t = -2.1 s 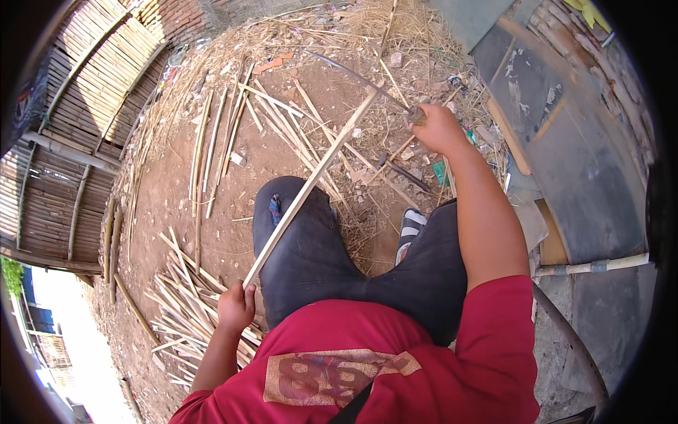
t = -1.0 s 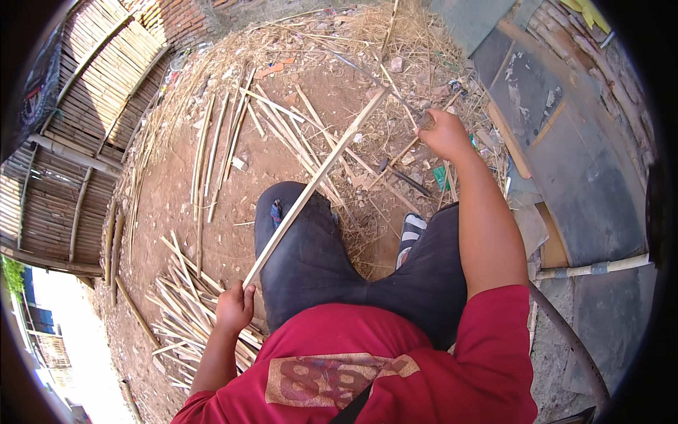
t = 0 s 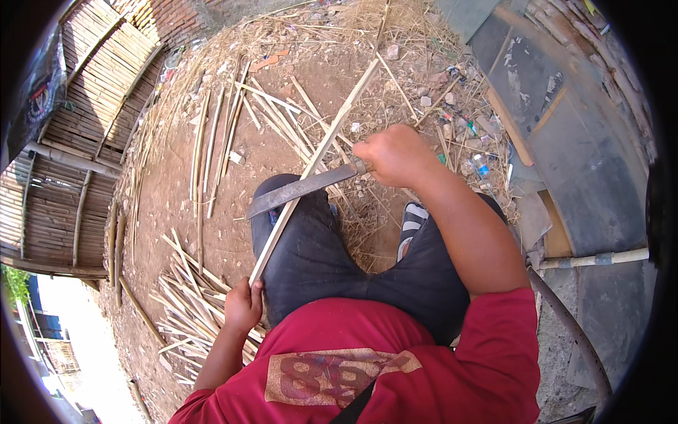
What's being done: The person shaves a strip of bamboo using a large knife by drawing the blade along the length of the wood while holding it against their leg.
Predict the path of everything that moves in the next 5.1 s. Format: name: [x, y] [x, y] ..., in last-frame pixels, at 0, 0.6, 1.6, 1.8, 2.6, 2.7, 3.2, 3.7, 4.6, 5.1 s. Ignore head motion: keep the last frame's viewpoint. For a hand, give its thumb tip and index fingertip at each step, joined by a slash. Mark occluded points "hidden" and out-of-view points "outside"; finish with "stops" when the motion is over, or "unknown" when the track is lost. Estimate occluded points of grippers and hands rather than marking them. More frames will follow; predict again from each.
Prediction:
large machete knife: [316, 182] [316, 173] [310, 195] [343, 110] [325, 156] [323, 168] [323, 180] [323, 172] [362, 93] [390, 71]
right hand: [378, 163]/[375, 154] [379, 160]/[372, 151] [374, 178]/[364, 171] [397, 140]/[391, 128] [384, 155]/[382, 142] [381, 156]/[379, 146] [380, 167]/[375, 154] [385, 164]/[380, 152] [402, 127]/[405, 119] [420, 119]/[421, 104]

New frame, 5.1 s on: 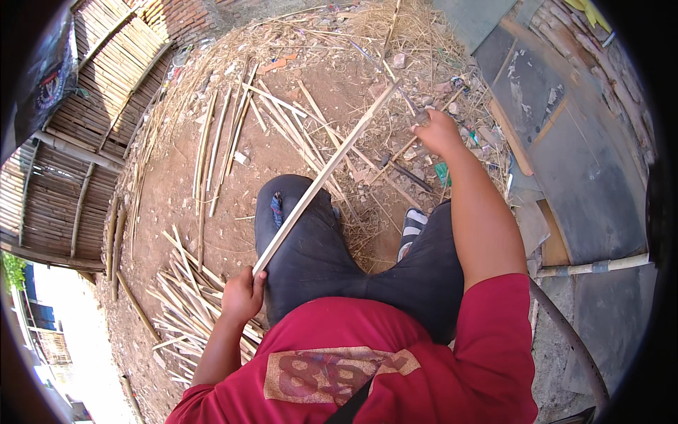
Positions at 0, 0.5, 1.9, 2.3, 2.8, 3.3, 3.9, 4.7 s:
large machete knife: [392, 79] [393, 80] [326, 180] [334, 147] [353, 116] [377, 90] [375, 97] [318, 198]
right hand: [420, 126]/[421, 112] [415, 125]/[419, 116] [387, 165]/[383, 155] [387, 160]/[386, 151] [398, 147]/[397, 134] [405, 132]/[409, 118] [413, 134]/[416, 116] [371, 184]/[367, 168]

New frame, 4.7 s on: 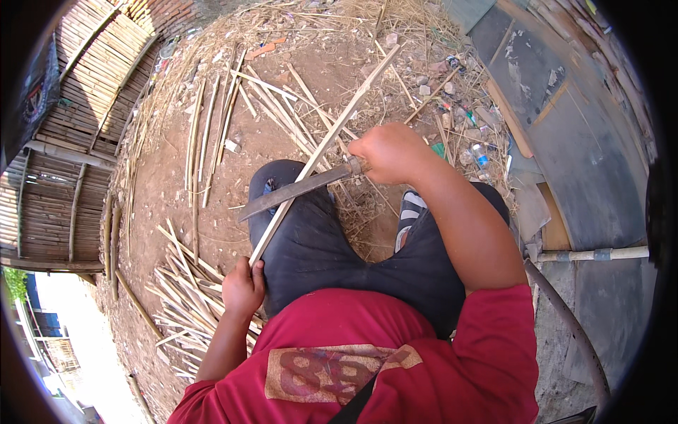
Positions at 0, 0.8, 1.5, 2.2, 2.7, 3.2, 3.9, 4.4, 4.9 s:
large machete knife: [312, 182] [345, 88] [332, 99] [303, 159] [328, 103] [381, 61] [338, 94] [360, 70] [406, 46]
right hand: [369, 166]/[365, 149] [385, 128]/[386, 114] [382, 130]/[382, 115] [368, 161]/[363, 151] [380, 136]/[381, 121] [405, 111]/[414, 100] [389, 130]/[389, 115] [401, 118]/[403, 102] [411, 90]/[431, 77]

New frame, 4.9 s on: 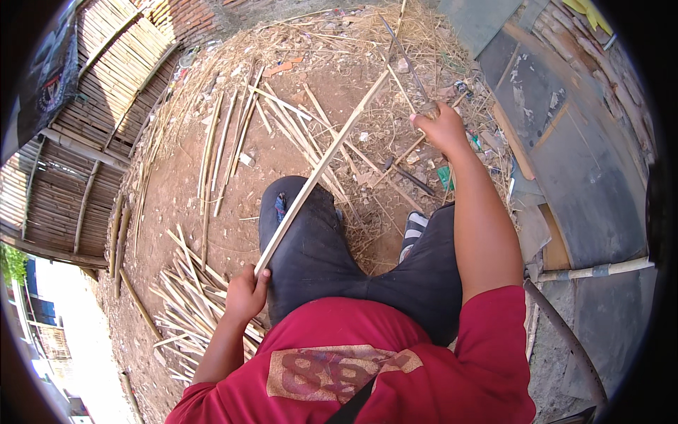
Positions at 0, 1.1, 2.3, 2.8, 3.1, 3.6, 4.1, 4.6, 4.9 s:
large machete knife: [413, 74] [366, 53] [368, 52] [324, 119] [304, 142] [363, 58] [339, 73] [313, 123] [366, 56]
pale narrow bamboo strip: [323, 166] [422, 15] [404, 40] [355, 88] [338, 87] [342, 86] [341, 82] [339, 81] [330, 91]
left hand: [266, 272]/[255, 280] [355, 127]/[335, 121] [335, 137]/[324, 131] [295, 215]/[274, 204] [289, 223]/[272, 216] [290, 219]/[275, 213] [290, 218]/[274, 213] [294, 220]/[274, 215] [282, 238]/[262, 232]
right hand: [416, 117]/[435, 104] [422, 89]/[428, 78] [406, 95]/[412, 87] [393, 123]/[390, 105] [373, 132]/[368, 114] [395, 109]/[394, 90] [380, 121]/[382, 104] [386, 116]/[382, 102] [410, 105]/[409, 85]

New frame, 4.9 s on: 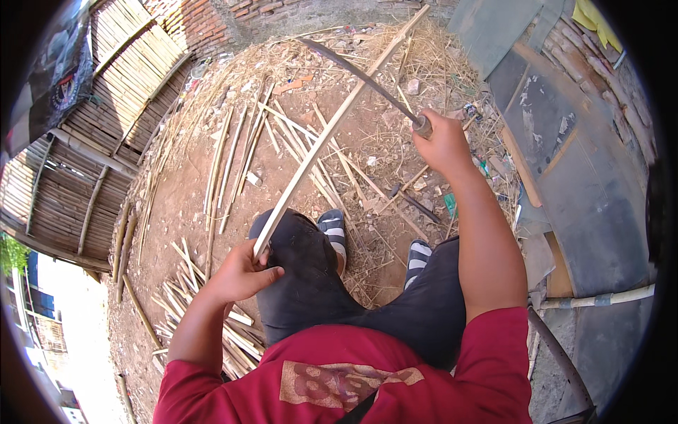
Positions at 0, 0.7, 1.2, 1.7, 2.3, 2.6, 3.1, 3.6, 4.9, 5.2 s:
large machete knife: [373, 84] [349, 121] [414, 80] [378, 97] [315, 187] [308, 195] [331, 138] [386, 97] [479, 107] [470, 113]
pale narrow bamboo strip: [335, 122] [324, 152] [329, 166] [352, 164] [330, 166] [329, 169] [321, 161] [343, 183] [231, 316] [237, 295]
left hand: [283, 271]/[263, 264] [285, 295]/[268, 298] [285, 294]/[268, 300] [272, 290]/[273, 296] [279, 295]/[273, 300] [278, 292]/[272, 300] [276, 289]/[273, 299] [278, 303]/[273, 313] [222, 349]/[207, 355] [245, 349]/[256, 358]
right hand: [417, 136]/[416, 115] [393, 158]/[392, 146] [425, 139]/[429, 125] [418, 141]/[421, 124] [379, 183]/[373, 166] [372, 188]/[365, 174] [382, 162]/[380, 148] [408, 148]/[414, 132] [470, 135]/[477, 142] [461, 138]/[467, 144]

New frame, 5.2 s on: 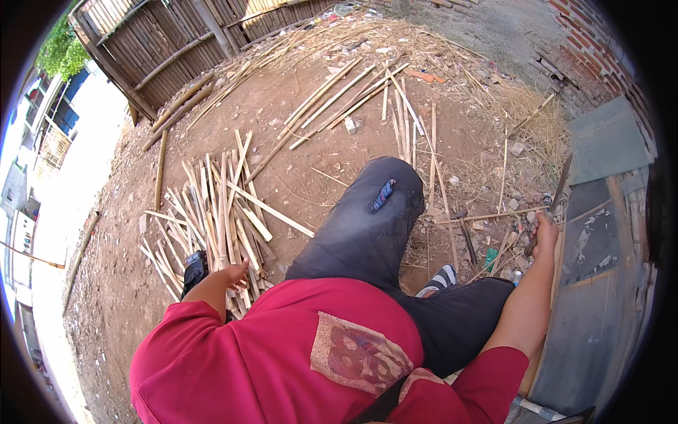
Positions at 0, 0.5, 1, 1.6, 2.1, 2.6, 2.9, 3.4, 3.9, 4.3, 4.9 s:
large machete knife: [555, 199] [547, 213] [547, 245] [536, 214] [538, 213] [556, 215] [548, 242] [546, 240] [539, 216] [500, 111] [534, 132]
pale narrow bamboo strip: [271, 210] [271, 210] [282, 207] [273, 199] [280, 213] [287, 230] [287, 230] [287, 230] [287, 230] [287, 230] hidden
wide tan bamboo strip: [345, 104] [345, 104] [345, 104] [345, 104] [345, 104] [345, 104] [336, 109] [322, 111] [325, 111] [362, 75] [481, 132]
left hand: [246, 257]/[247, 271] [275, 244]/[264, 249] [325, 245]/[329, 232] [324, 249]/[327, 245] [293, 282]/[294, 276] [306, 180]/[298, 174] [298, 158]/[290, 150] [301, 161]/[297, 157] [306, 176]/[306, 173] [317, 171]/[320, 167] [358, 212]/[364, 199]
right hand: [538, 211]/[539, 219] [533, 222]/[532, 227] [540, 248]/[539, 253] [529, 220]/[530, 224] [530, 222]/[529, 226] [550, 223]/[550, 226] [543, 252]/[543, 255] [540, 252]/[540, 256] [534, 232]/[534, 236] [486, 138]/[490, 141] [488, 135]/[499, 142]

